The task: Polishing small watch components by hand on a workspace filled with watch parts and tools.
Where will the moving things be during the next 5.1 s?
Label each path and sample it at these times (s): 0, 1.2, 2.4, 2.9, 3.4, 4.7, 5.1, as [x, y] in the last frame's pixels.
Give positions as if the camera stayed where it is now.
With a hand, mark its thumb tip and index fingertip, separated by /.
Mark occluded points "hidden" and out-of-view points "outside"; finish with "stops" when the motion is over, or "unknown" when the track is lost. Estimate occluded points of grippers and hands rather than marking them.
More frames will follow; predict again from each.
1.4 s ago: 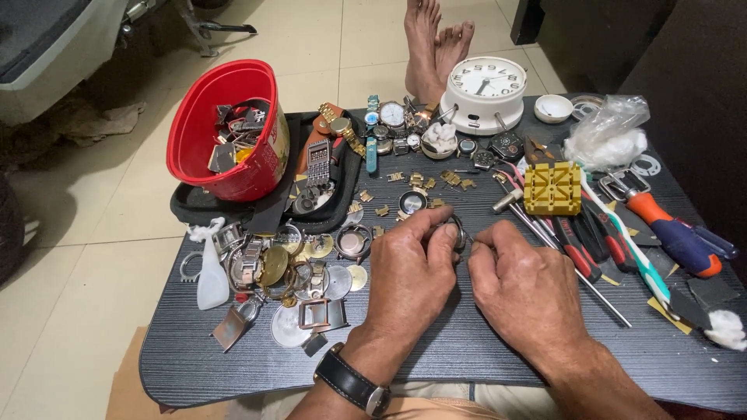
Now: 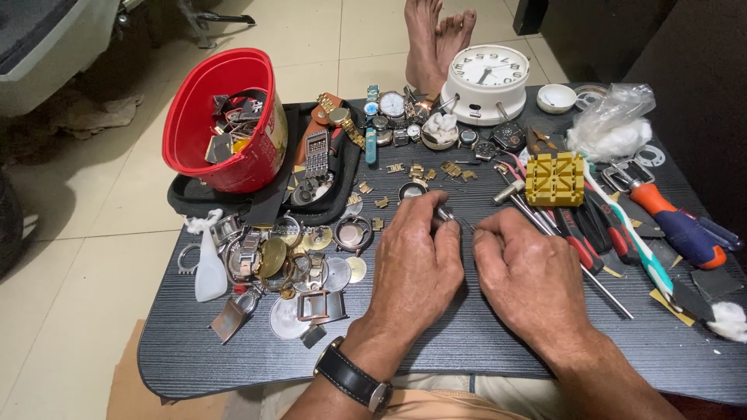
left hand: [447, 228]/[445, 201] [458, 230]/[452, 189] stops

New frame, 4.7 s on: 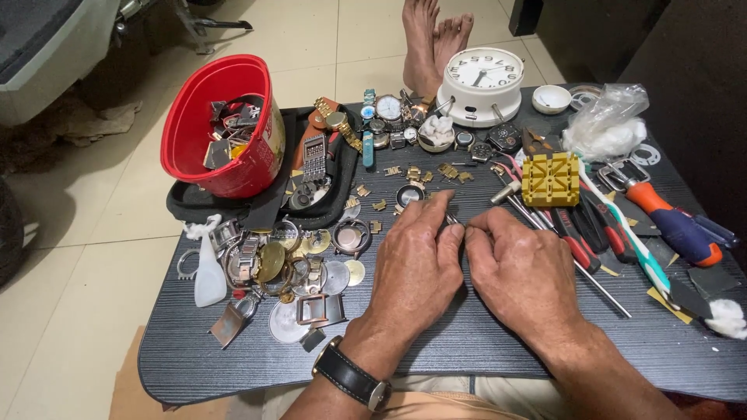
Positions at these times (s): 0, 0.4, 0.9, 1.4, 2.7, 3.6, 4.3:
left hand: [453, 225]/[450, 190] [452, 226]/[449, 192] [450, 225]/[444, 191] [450, 226]/[445, 191] [441, 232]/[451, 206] [428, 214]/[434, 211] [439, 219]/[443, 218]
right hand: [481, 235]/[473, 231] [481, 232]/[473, 228] [479, 234]/[473, 232] [479, 231]/[473, 229] [477, 222]/[474, 214] [480, 232]/[472, 231] [478, 232]/[472, 232]

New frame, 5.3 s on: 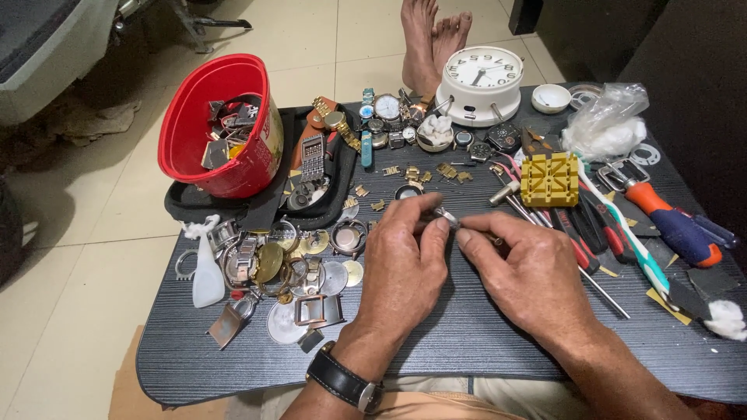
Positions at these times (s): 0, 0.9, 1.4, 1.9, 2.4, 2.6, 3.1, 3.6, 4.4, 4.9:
thin metal hand tool: [490, 237] [469, 236] [471, 238] [466, 240] [463, 240] [467, 241] [464, 243] [460, 241] [456, 237] [455, 237]
left hand: [438, 226]/[440, 200] [432, 224]/[435, 211] [434, 227]/[438, 217] [434, 228]/[440, 218] [435, 229]/[441, 219] [436, 229]/[442, 220] [436, 231]/[444, 218] [434, 227]/[440, 217] stops
right hand: [468, 241]/[461, 230] [485, 245]/[472, 235] [488, 244]/[476, 240] [487, 247]/[473, 242] [483, 248]/[467, 241] [487, 247]/[472, 242] [483, 249]/[466, 243] [475, 248]/[461, 241] [468, 242]/[460, 235] [467, 243]/[460, 235]

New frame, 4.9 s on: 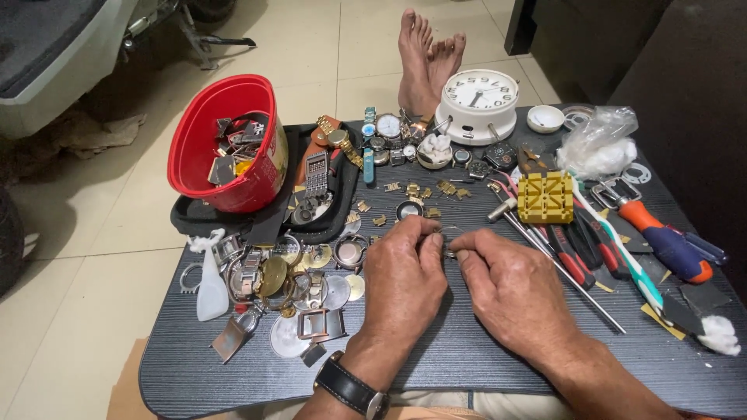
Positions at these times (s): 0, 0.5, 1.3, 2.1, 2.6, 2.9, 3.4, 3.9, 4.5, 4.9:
silver watch case ring: [449, 240] [448, 242] [450, 242] [446, 241] [445, 242] [446, 242] [449, 238] [441, 229] [440, 232] [443, 226]
thin metal hand tool: [454, 253] [453, 254] [459, 257] [453, 257] [452, 258] [453, 257] [457, 255] [491, 246] [476, 245] [466, 246]
left hand: [432, 243]/[436, 234] [431, 243]/[437, 236] [430, 244]/[437, 239] [431, 242]/[435, 236] [430, 240]/[433, 238] [430, 240]/[433, 238] [440, 236]/[440, 238] [444, 235]/[443, 240] [442, 232]/[441, 240] [445, 246]/[442, 218]
right hand: [466, 259]/[459, 251] [466, 258]/[457, 252] [480, 269]/[466, 260] [471, 267]/[458, 260] [469, 265]/[456, 257] [471, 264]/[456, 257] [475, 262]/[463, 256] [483, 256]/[473, 240] [475, 253]/[465, 245] [474, 256]/[463, 247]

